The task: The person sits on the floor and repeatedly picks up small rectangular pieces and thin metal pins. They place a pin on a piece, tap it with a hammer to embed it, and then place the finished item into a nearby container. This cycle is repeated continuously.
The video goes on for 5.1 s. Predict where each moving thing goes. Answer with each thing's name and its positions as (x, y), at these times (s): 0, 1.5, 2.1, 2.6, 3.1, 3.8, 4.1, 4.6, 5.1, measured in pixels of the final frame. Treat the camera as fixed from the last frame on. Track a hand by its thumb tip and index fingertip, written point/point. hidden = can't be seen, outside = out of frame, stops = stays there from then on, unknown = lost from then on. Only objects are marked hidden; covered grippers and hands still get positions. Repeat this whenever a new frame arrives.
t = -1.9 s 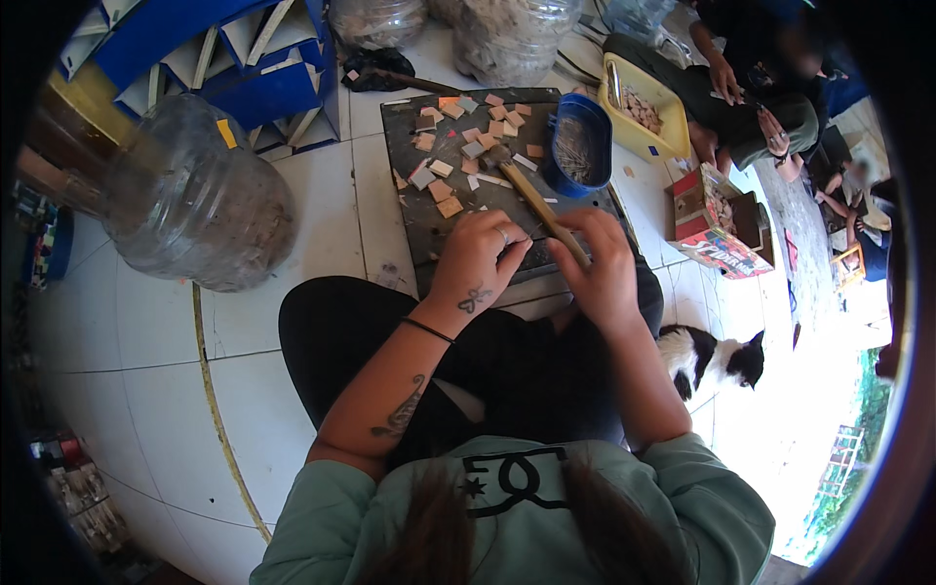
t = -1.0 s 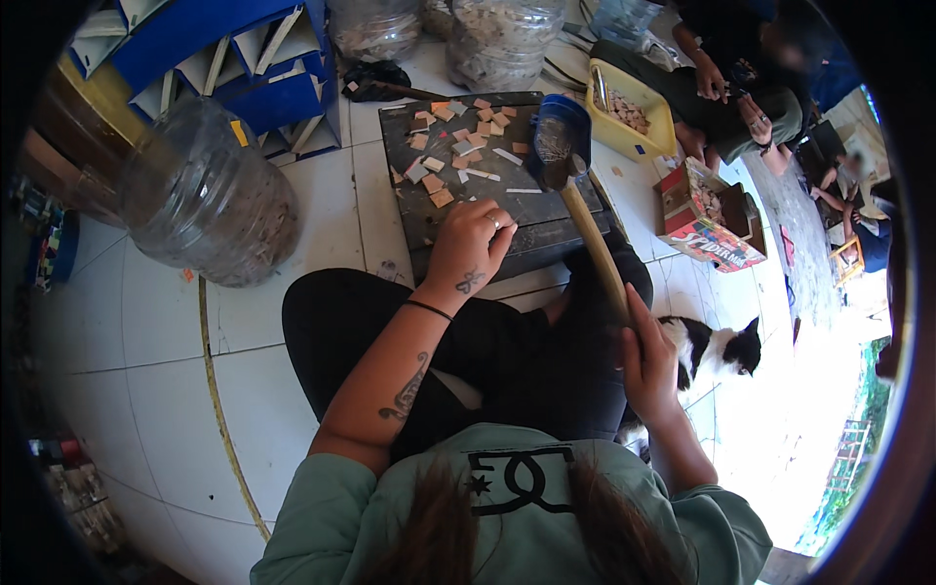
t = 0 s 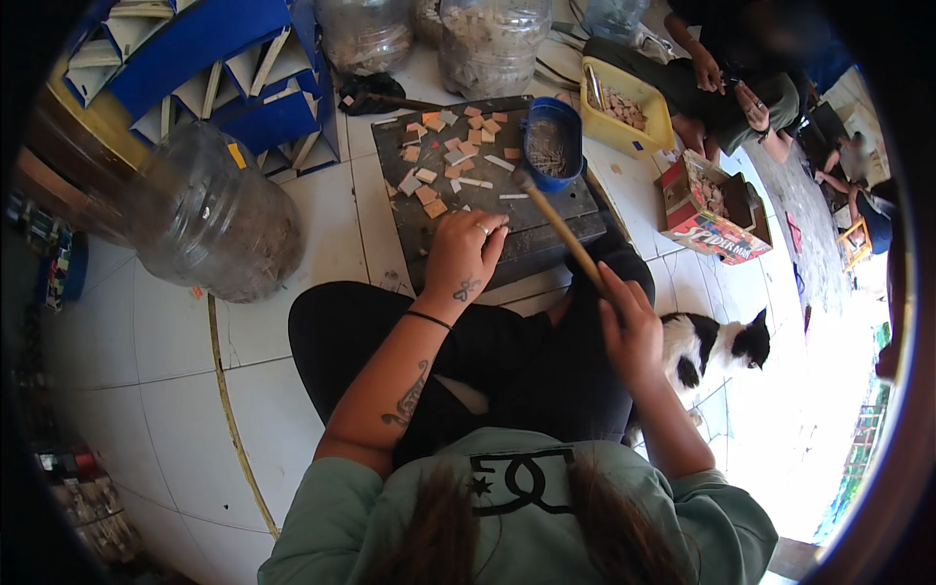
wooden-handled hammer: (567, 238) (525, 200) (525, 200) (541, 223) (577, 241) (568, 234) (545, 217) (523, 187) (523, 187)
thin metal pin: hidden (529, 251) (518, 230) hidden hidden hidden (501, 226) (511, 241) (521, 249)
small pale rectangular piece: hidden (522, 259) hidden hidden hidden hidden (504, 246) (509, 249) (515, 253)
left hand: (504, 226)/(502, 224) (516, 260)/(520, 275) (507, 239)/(507, 235) (502, 233)/(497, 235) (500, 233)/(495, 234) (498, 229)/(497, 228) (502, 246)/(499, 244) (512, 249)/(513, 253) (514, 257)/(515, 267)
right hand: (606, 305)/(604, 265) (537, 231)/(529, 243) (524, 217)/(531, 211) (567, 275)/(573, 238) (611, 315)/(607, 263) (602, 299)/(601, 250) (568, 257)/(573, 224) (513, 227)/(514, 225) (525, 229)/(518, 246)

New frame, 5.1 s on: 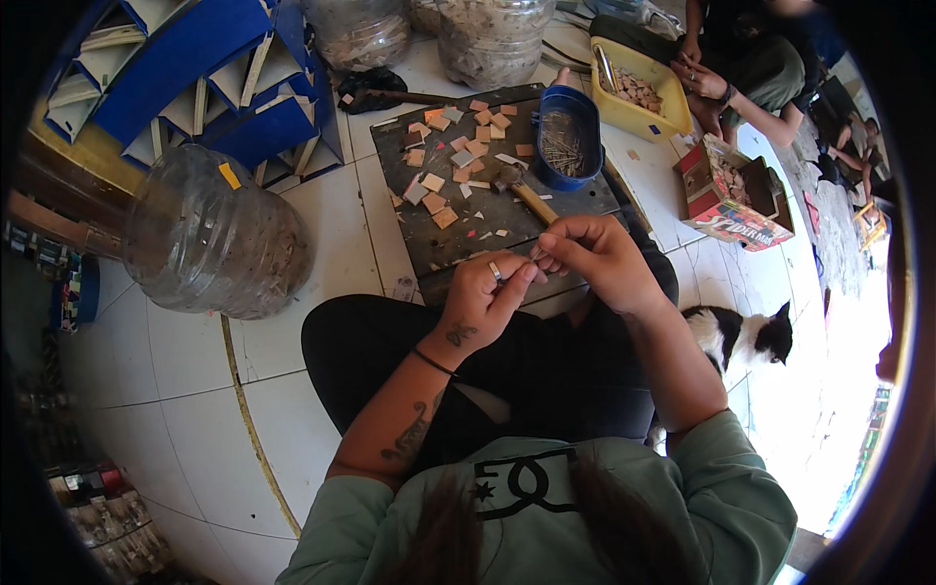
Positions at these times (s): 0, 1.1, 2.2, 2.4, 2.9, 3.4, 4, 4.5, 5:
wooden-handled hammer: (546, 214) (546, 214) (597, 299) (599, 299) (620, 260) (604, 260) (597, 255) (570, 262) (598, 256)
thin metal pin: (538, 260) hidden hidden hidden hidden (518, 224) (513, 219) (503, 226) (512, 218)
small pale rectangular piece: (532, 265) hidden hidden hidden hidden (500, 232) stops
left hand: (531, 269)/(533, 278) (513, 249)/(509, 245) (520, 247)/(515, 244) (520, 246)/(515, 243) (513, 242)/(509, 237) (496, 251)/(493, 236) (484, 238)/(483, 236) (486, 251)/(489, 240) (482, 250)/(490, 232)
right hand: (542, 239)/(535, 257) (514, 243)/(522, 234) (643, 356)/(637, 309) (646, 355)/(640, 310) (648, 333)/(644, 291) (630, 320)/(630, 277) (624, 321)/(618, 279) (601, 325)/(592, 281) (623, 310)/(617, 268)

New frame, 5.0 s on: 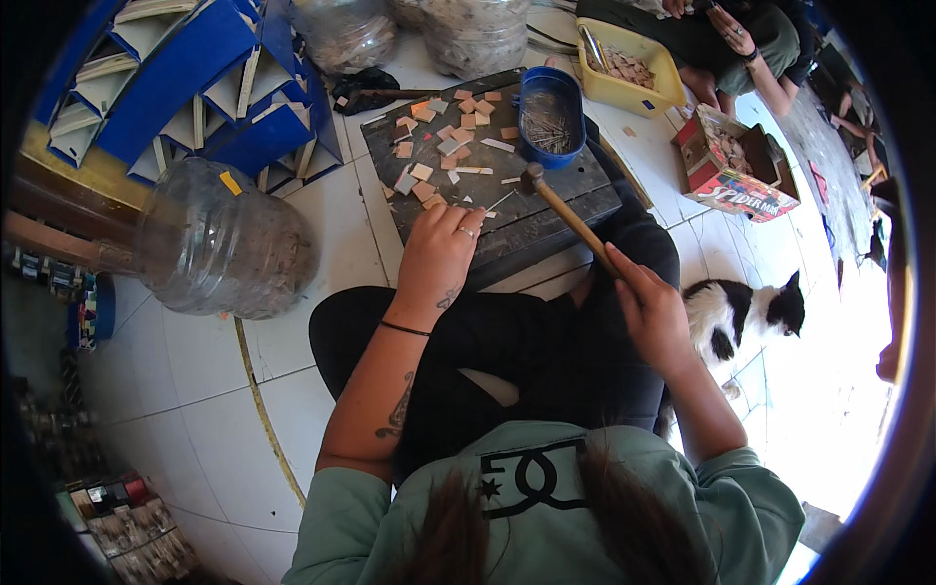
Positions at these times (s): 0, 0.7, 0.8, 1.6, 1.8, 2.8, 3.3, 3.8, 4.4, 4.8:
wooden-handled hammer: (576, 225) (618, 207) (615, 210) (598, 233) (594, 235) (581, 243) (580, 247) (587, 240) (579, 246) (579, 252)
thin metal pin: (502, 200) hidden hidden hidden hidden (518, 220) (513, 224) (509, 220) (519, 228) (518, 228)
small pale rectangular piece: (490, 214) hidden hidden hidden hidden hidden (496, 233) hidden hidden hidden
left hand: (475, 234)/(481, 216) (499, 219)/(497, 215) (506, 220)/(502, 220) (511, 219)/(504, 223) (510, 222)/(505, 224) (498, 236)/(499, 222) (500, 248)/(493, 245) stops
right hand: (620, 284)/(609, 241) (651, 277)/(647, 236) (650, 280)/(645, 237) (656, 318)/(645, 268) (655, 315)/(642, 264) (629, 308)/(622, 266) (627, 307)/(616, 267) (631, 303)/(623, 262) (625, 312)/(614, 271) (629, 313)/(618, 272)

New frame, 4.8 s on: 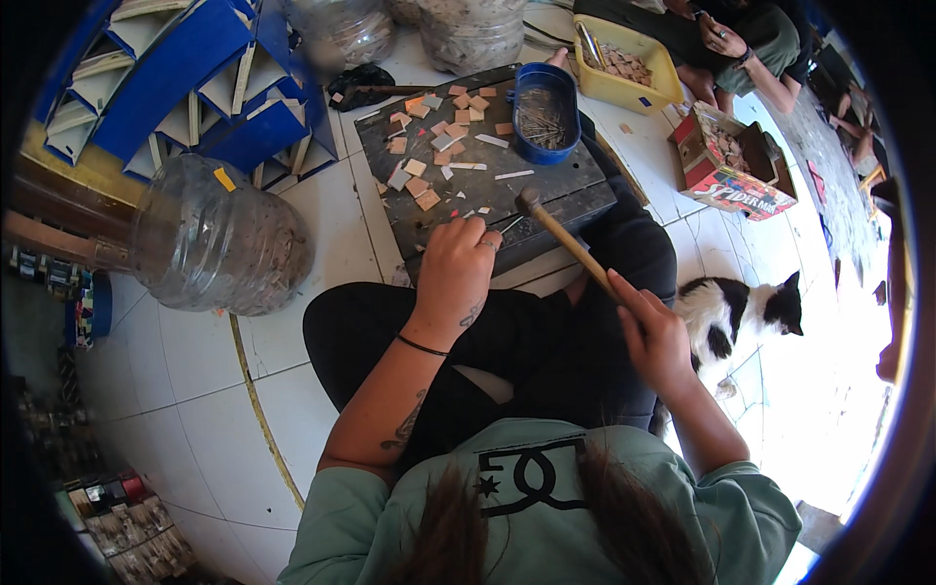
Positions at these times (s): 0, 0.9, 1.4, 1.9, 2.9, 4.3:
wooden-handled hammer: (573, 249) (593, 220) (580, 234) (532, 193) stops
left hand: (493, 247)/(493, 240) (509, 215)/(500, 220) (510, 215)/(501, 221) (499, 232)/(501, 229) (455, 237)/(427, 190) (471, 236)/(466, 204)
right hand: (624, 310)/(613, 268) (643, 297)/(637, 248) (641, 312)/(627, 261) (564, 241)/(566, 199) (665, 122)/(674, 100) (559, 131)/(562, 122)

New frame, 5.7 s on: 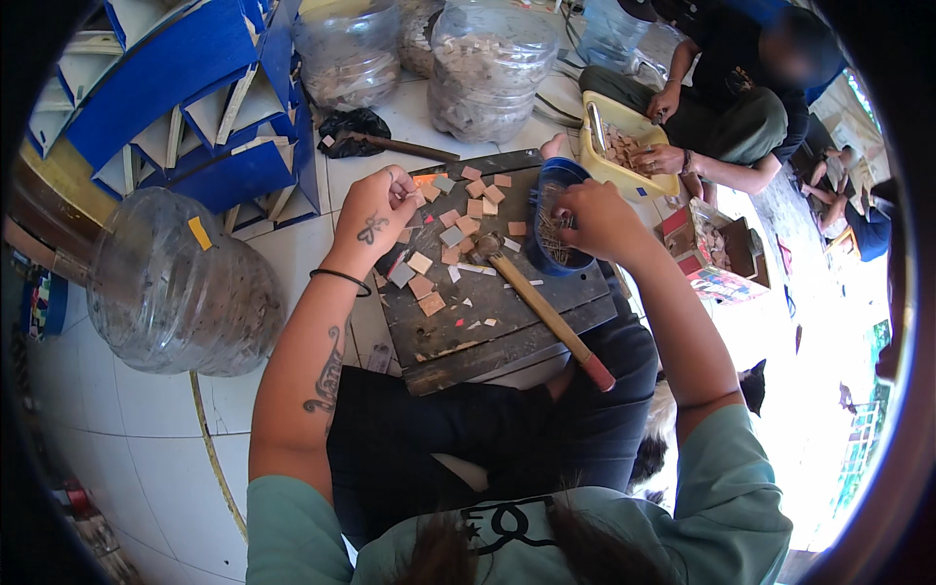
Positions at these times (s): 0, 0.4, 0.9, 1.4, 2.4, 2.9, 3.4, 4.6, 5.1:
wooden-handled hammer: (544, 310) (544, 310) (544, 310) (544, 310) (544, 310) (544, 310) (544, 310) (539, 306) (566, 314)
small pale rectangular piece: (411, 193) (480, 267) (503, 316) (486, 337) (494, 342) (492, 341) (494, 339) hidden hidden
thin metal pin: hidden hidden (569, 269) (509, 332) (504, 340) (505, 340) (511, 335) hidden hidden
left hand: (417, 200)/(411, 192) (471, 273)/(466, 265) (495, 320)/(494, 315) (482, 345)/(482, 336) (487, 350)/(482, 344) (490, 348)/(481, 342) (489, 347)/(480, 342) (485, 336)/(479, 336) (490, 332)/(481, 335)
right hand: (567, 235)/(565, 219) (569, 219)/(557, 210) (562, 274)/(556, 263) (531, 348)/(526, 334) (506, 342)/(507, 331) (503, 341)/(503, 332) unknown

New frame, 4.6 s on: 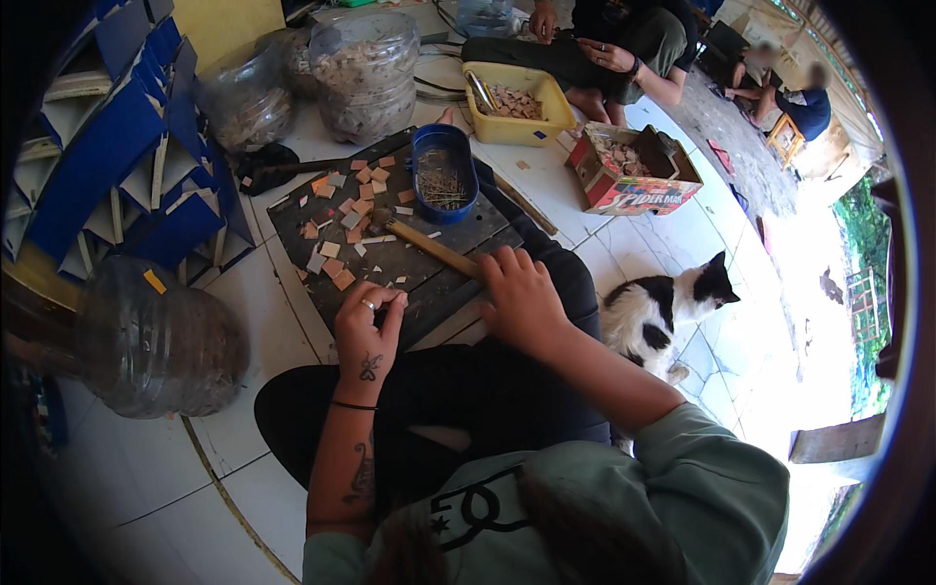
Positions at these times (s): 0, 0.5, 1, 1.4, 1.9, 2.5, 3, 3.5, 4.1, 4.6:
wooden-handled hammer: (446, 256) (461, 255) (470, 313) (479, 296) (483, 288) (470, 310) (447, 248) stops
small pale rectangular piece: hidden hidden hidden hidden hidden hidden (399, 281) (448, 247) hidden hidden
left hand: (403, 295)/(397, 297) (407, 291)/(400, 296) (408, 292)/(403, 299) (407, 295)/(402, 300) (406, 296)/(401, 302) (407, 298)/(402, 302) (403, 299)/(396, 293) (411, 294)/(407, 279) (351, 271)/(342, 250) (367, 180)/(361, 166)
right hand: (486, 296)/(481, 258) (521, 310)/(506, 277) (558, 354)/(538, 316) (560, 349)/(539, 314) (564, 344)/(541, 308) (558, 348)/(536, 311) (492, 290)/(482, 254) (466, 238)/(456, 231) (483, 163)/(478, 148) (458, 171)/(453, 171)

